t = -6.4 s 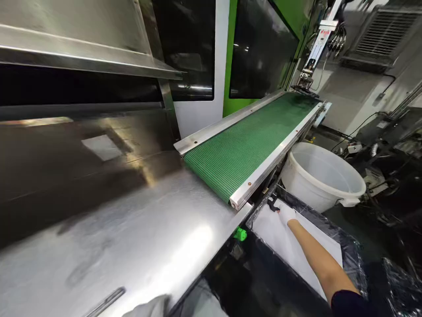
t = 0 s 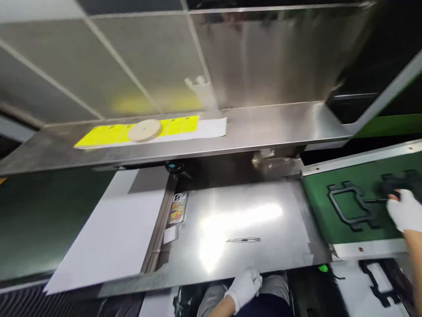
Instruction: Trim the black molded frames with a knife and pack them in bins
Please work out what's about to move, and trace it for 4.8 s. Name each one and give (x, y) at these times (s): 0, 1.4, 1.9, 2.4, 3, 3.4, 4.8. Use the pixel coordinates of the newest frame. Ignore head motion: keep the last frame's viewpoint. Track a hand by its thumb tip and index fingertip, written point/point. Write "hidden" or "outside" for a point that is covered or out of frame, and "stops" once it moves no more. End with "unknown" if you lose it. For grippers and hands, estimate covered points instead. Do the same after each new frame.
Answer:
black molded plastic frame: (353, 207) outside (221, 293) (226, 254) (231, 282) (193, 292) outside
black molded plastic frame: (401, 187) hidden (272, 207) (258, 225) (252, 227) (273, 217) (274, 216)
thin black plastic sprue: (376, 200) hidden (258, 220) (242, 244) (243, 257) (199, 274) hidden
left hand: (266, 275)/(260, 286) outside unknown

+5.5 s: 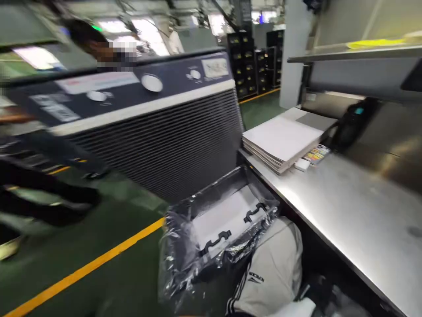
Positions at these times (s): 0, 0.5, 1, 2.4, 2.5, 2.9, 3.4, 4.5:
black molded plastic frame: outside outside outside outside outside (321, 314) (330, 301) (301, 266)
slim metal trimming knife: (365, 303) outside outside outside outside outside outside hidden
left hand: outside/(317, 306) outside outside outside outside outside outside (332, 311)/(318, 304)

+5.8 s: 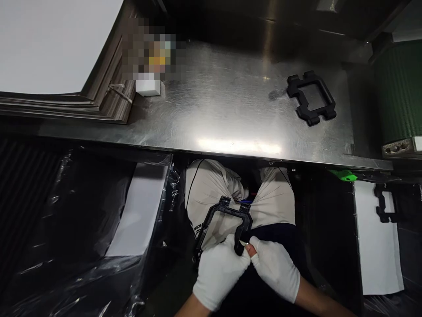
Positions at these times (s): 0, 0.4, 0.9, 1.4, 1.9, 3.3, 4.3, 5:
black molded plastic frame: (221, 232) (221, 230) (214, 217) (213, 214) (184, 126) (221, 103) (73, 180) (138, 204)
slim metal trimming knife: (246, 246) (249, 238) (259, 227) (247, 210) (279, 178) (233, 125) (266, 126) (266, 126)
small white sponge block: (148, 85) (148, 85) (148, 85) (148, 85) (148, 85) (148, 85) (148, 85) (191, 131)
left hand: (243, 244)/(232, 249) (243, 240)/(232, 246) (238, 227)/(225, 231) (237, 217)/(229, 218) (194, 155)/(207, 143) (225, 122)/(223, 121) (33, 228)/(57, 204) (162, 229)/(156, 211)
right hand: (249, 245)/(252, 253) (252, 237)/(254, 250) (252, 224)/(254, 233) (242, 210)/(245, 221) (277, 183)/(271, 187) (242, 125)/(240, 127) (187, 124)/(182, 125) (177, 146)/(171, 134)

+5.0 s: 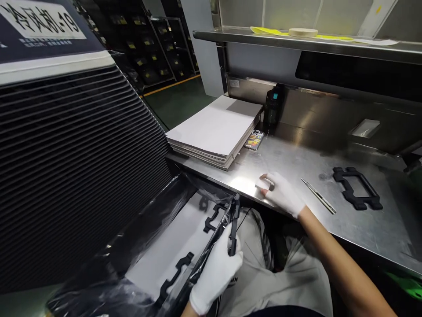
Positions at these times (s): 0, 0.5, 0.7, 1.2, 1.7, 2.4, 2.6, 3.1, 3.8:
black molded plastic frame: (234, 225) (282, 240) (284, 241) (278, 235) (273, 223) (271, 248) (273, 248) (246, 240) (191, 209)
small white sponge block: (263, 184) (272, 212) (274, 213) (298, 192) (265, 252) (270, 223) (266, 232) (311, 196) (308, 209)
left hand: (243, 254)/(242, 236) (269, 261)/(271, 252) (269, 265)/(271, 252) (266, 265)/(271, 245) (265, 268)/(271, 242) (258, 280)/(264, 264) (262, 273)/(268, 254) (225, 249)/(221, 234) (192, 208)/(185, 209)
right hand: (260, 193)/(258, 184) (274, 228)/(267, 212) (276, 229)/(268, 213) (291, 208)/(286, 195) (272, 255)/(267, 237) (272, 235)/(268, 217) (271, 239)/(266, 222) (307, 208)/(306, 197) (303, 215)/(307, 204)

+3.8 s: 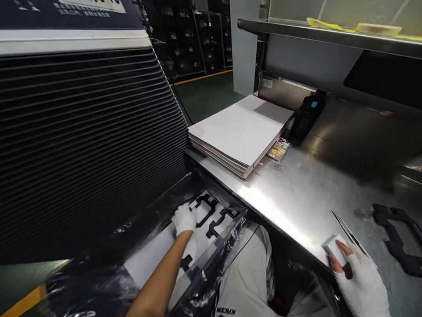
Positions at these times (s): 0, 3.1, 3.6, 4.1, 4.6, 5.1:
black molded plastic frame: (200, 211) (216, 212) stops
black molded plastic frame: (400, 238) (299, 307) (297, 316) (298, 316) outside outside
slim metal trimming knife: (348, 232) hidden outside outside outside outside
small white sponge block: (337, 250) (269, 159) stops
left hand: (200, 208)/(193, 207) outside outside outside outside outside

